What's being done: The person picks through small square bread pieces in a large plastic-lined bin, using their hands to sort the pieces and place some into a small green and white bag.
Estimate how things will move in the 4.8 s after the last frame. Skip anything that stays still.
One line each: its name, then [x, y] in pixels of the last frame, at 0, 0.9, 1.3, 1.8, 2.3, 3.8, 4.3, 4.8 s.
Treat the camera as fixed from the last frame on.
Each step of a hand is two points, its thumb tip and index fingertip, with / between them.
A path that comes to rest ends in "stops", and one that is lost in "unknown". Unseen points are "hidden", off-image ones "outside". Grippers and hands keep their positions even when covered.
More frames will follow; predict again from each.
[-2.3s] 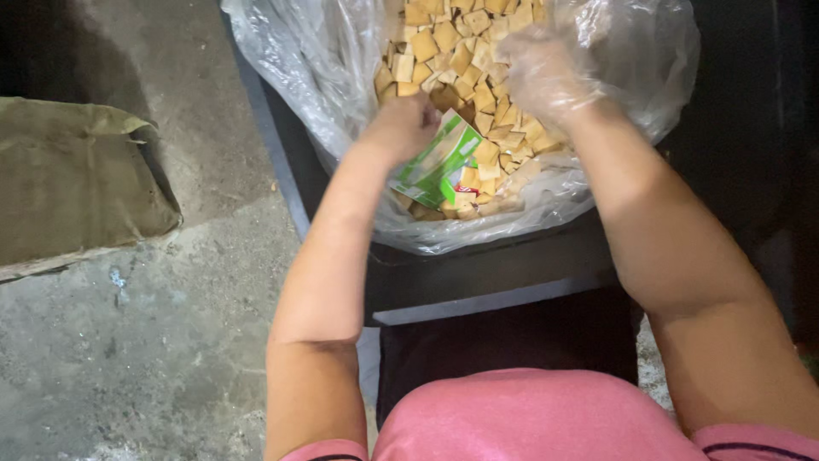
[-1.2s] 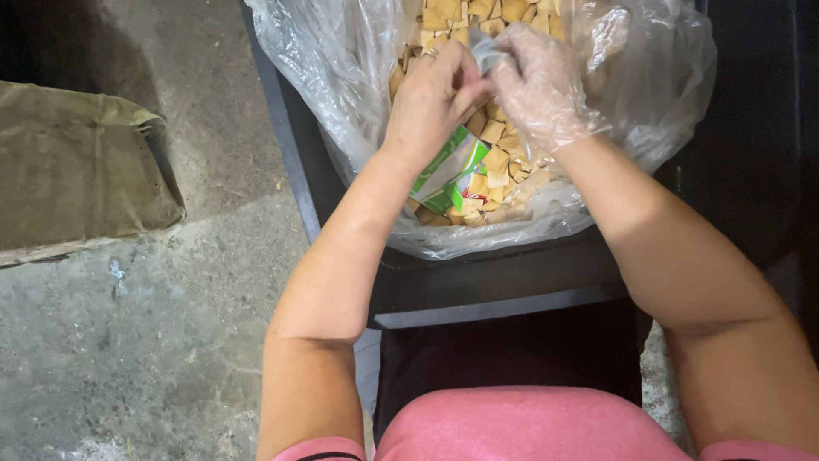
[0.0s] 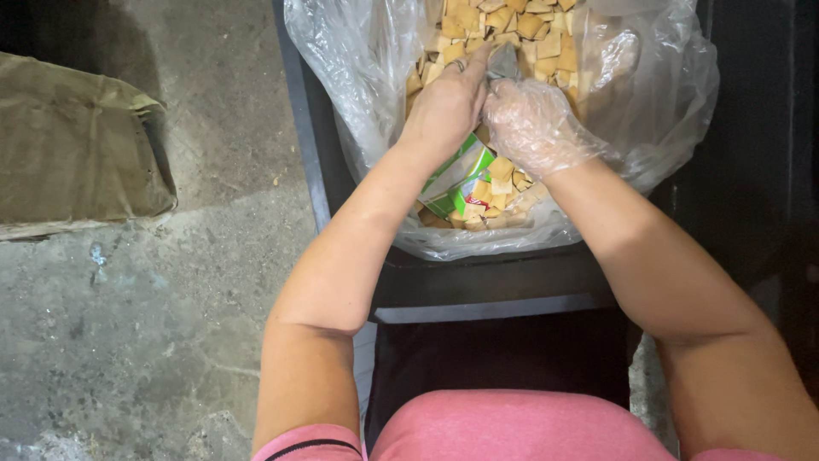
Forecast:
green and white pouch: [499, 70] [500, 94] [526, 93] [525, 83] [506, 68] [481, 38] [463, 53] [468, 58]
left hand: [481, 86]/[484, 41] [519, 150]/[557, 110] [488, 55]/[464, 26] [467, 43]/[454, 69] [442, 26]/[446, 29] [493, 75]/[501, 50] [440, 56]/[446, 25] [441, 52]/[443, 24]
right hand: [493, 124]/[497, 114] [482, 123]/[477, 103] [483, 100]/[475, 74] [491, 88]/[479, 61] [489, 82]/[475, 57] [511, 110]/[489, 105] [536, 71]/[534, 51] [494, 134]/[496, 93]

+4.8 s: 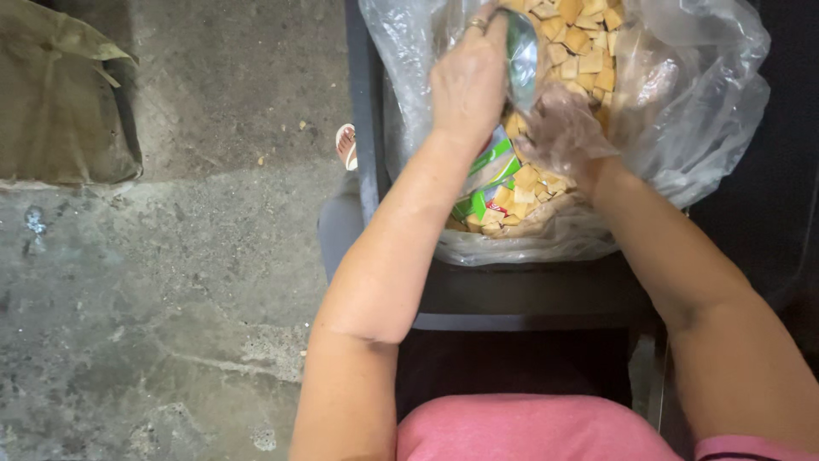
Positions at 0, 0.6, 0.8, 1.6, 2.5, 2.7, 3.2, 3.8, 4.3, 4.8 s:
green and white pouch: [518, 60] [530, 63] [530, 65] [529, 69] [559, 110] [555, 103] [548, 68] [552, 58] [536, 43] [545, 48]
handful of square bread pieces: hidden hidden hidden hidden hidden hidden hidden hidden [626, 53] [645, 42]
left hand: [491, 49]/[500, 20] [504, 60]/[523, 19] [507, 58]/[524, 18] [501, 68]/[530, 25] [532, 108]/[557, 72] [530, 103]/[552, 62] [510, 63]/[533, 10] [521, 59]/[539, 7] [501, 48]/[509, 3] [505, 64]/[532, 6]
right hand: [513, 142]/[519, 100] [511, 148]/[514, 111] [527, 126]/[536, 98] [704, 13]/[636, 6] [692, 3]/[639, 16] [657, 37]/[606, 33] [515, 158]/[535, 88] [533, 132]/[531, 118] [672, 15]/[616, 20] [704, 1]/[650, 2]

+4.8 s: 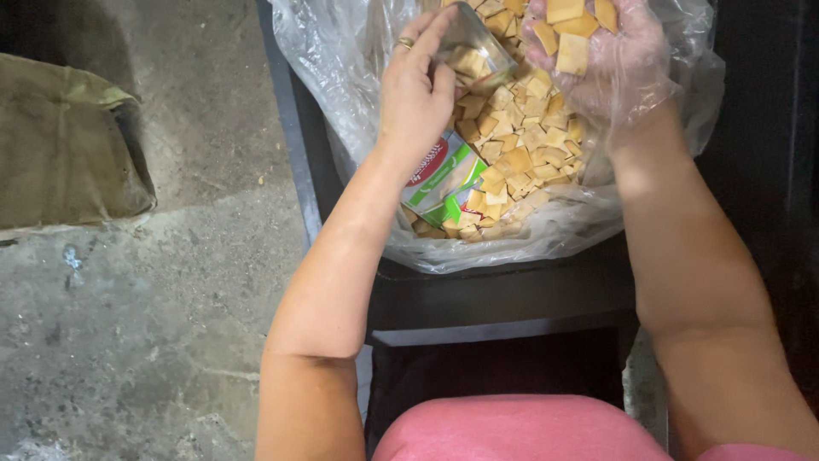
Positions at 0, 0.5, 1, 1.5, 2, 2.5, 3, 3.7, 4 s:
green and white pouch: [473, 51] [504, 96] [500, 102] [476, 54] [476, 57] [482, 59] [482, 64] [491, 86] [496, 104]
handful of square bread pieces: [572, 28] [560, 33] [497, 84] hidden hidden hidden hidden hidden hidden
handful of square bread pieces: hidden hidden hidden hidden hidden [551, 47] [568, 36] [553, 36] [517, 44]
left hand: [437, 73]/[450, 14] [471, 104]/[493, 53] [477, 98]/[491, 51] [446, 71]/[446, 21] [449, 73]/[450, 21] [447, 77]/[455, 22] [450, 81]/[462, 24] [457, 93]/[478, 44] [469, 100]/[487, 59]
right hand: outside outside [539, 31]/[498, 40] [475, 159]/[490, 94] [484, 141]/[483, 114] [570, 4]/[532, 25] outside outside [531, 10]/[505, 32]

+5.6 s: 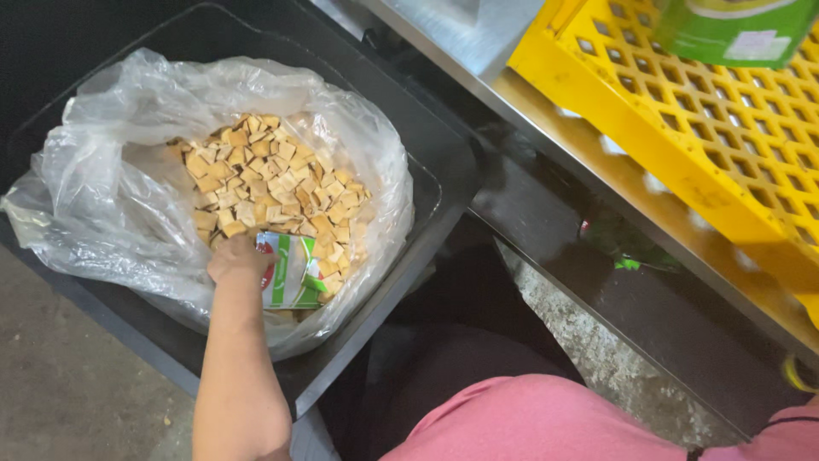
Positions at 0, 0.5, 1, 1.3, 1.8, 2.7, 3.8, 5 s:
green and white pouch: [288, 269] [290, 271] [314, 236] [310, 235] [283, 202] [261, 155] [277, 168] [269, 151]
left hand: [278, 260]/[247, 248] [275, 254]/[257, 246] [300, 211]/[287, 211] [311, 224]/[294, 214] [289, 183]/[264, 190] [245, 166]/[245, 157] [314, 187]/[307, 153] [248, 172]/[248, 168]

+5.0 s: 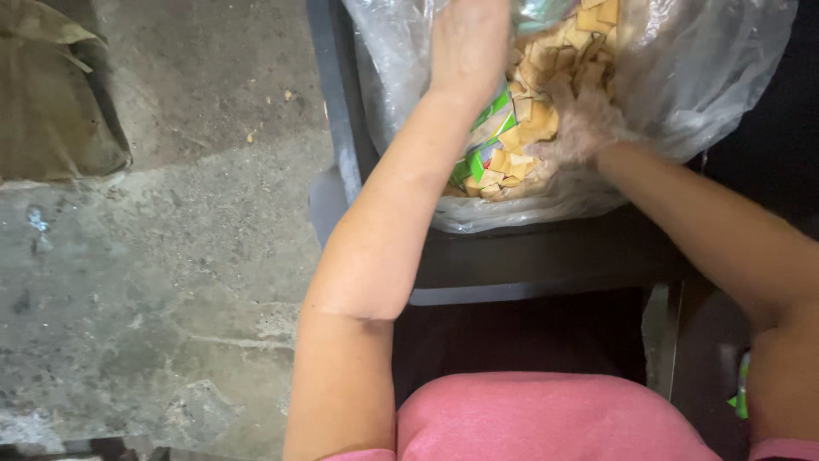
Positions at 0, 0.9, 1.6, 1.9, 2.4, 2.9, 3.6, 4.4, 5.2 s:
green and white pouch: [540, 13] [554, 0] outside [546, 6] [546, 44] [544, 95] stops
handful of square bread pieces: hidden hidden [609, 44] [625, 24] [624, 17] [622, 8] [602, 27] [614, 36] [604, 35]
left hand: [494, 17]/[497, 11] [503, 13]/outside [486, 21]/outside [491, 32]/outside [493, 57]/[527, 13] [495, 98]/[522, 72] [500, 100]/[531, 75] stops
right hand: [525, 152]/[548, 83] [569, 65]/[566, 72] outside/[593, 0] outside outside outside outside outside [603, 2]/[590, 5]

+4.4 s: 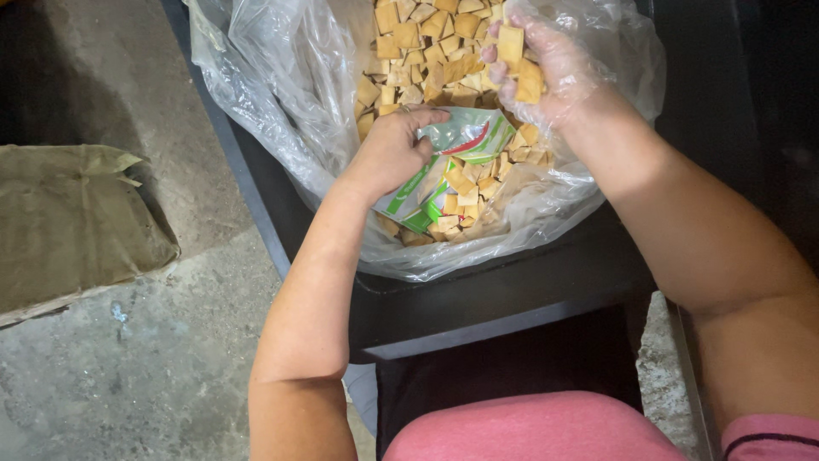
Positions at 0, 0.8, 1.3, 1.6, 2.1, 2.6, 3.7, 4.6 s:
green and white pouch: [468, 134] [468, 133] [470, 134] [468, 135] [476, 133] [482, 132] [484, 130] [477, 127]
handful of square bread pieces: [518, 64] [517, 61] [525, 48] [521, 47] [508, 49] [502, 52] [505, 49] [494, 74]
left hand: [424, 144]/[447, 117] [425, 142]/[448, 115] [427, 142]/[450, 115] [428, 144]/[452, 117] [433, 149]/[456, 116] [442, 146]/[468, 111] [445, 147]/[472, 111] [447, 143]/[469, 102]
right hand: [512, 11]/[498, 35] [501, 37]/[500, 37] outside/[510, 21] outside/[499, 5] outside outside/[480, 4] outside/[489, 10] outside/[486, 45]

